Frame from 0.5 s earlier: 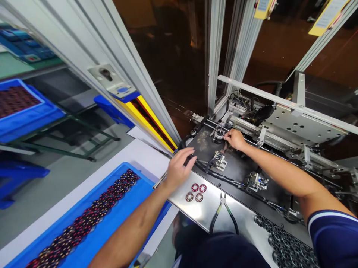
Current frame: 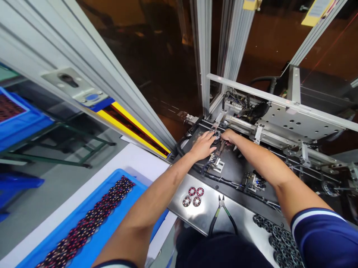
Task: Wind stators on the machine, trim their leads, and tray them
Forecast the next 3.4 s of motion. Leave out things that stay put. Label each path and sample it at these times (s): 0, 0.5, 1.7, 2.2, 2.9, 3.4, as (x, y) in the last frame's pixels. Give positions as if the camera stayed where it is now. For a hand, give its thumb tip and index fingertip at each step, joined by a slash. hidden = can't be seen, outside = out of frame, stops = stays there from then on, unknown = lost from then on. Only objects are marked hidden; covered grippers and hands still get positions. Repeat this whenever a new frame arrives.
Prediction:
left hand: (215, 148)/(217, 138) (214, 148)/(217, 137) (243, 168)/(247, 155) (244, 166)/(249, 152) (239, 169)/(249, 153) (281, 184)/(284, 174)
right hand: (216, 134)/(219, 134) (215, 131)/(217, 132) (248, 150)/(250, 148) (248, 143)/(249, 144) (274, 161)/(275, 157) (285, 171)/(287, 169)

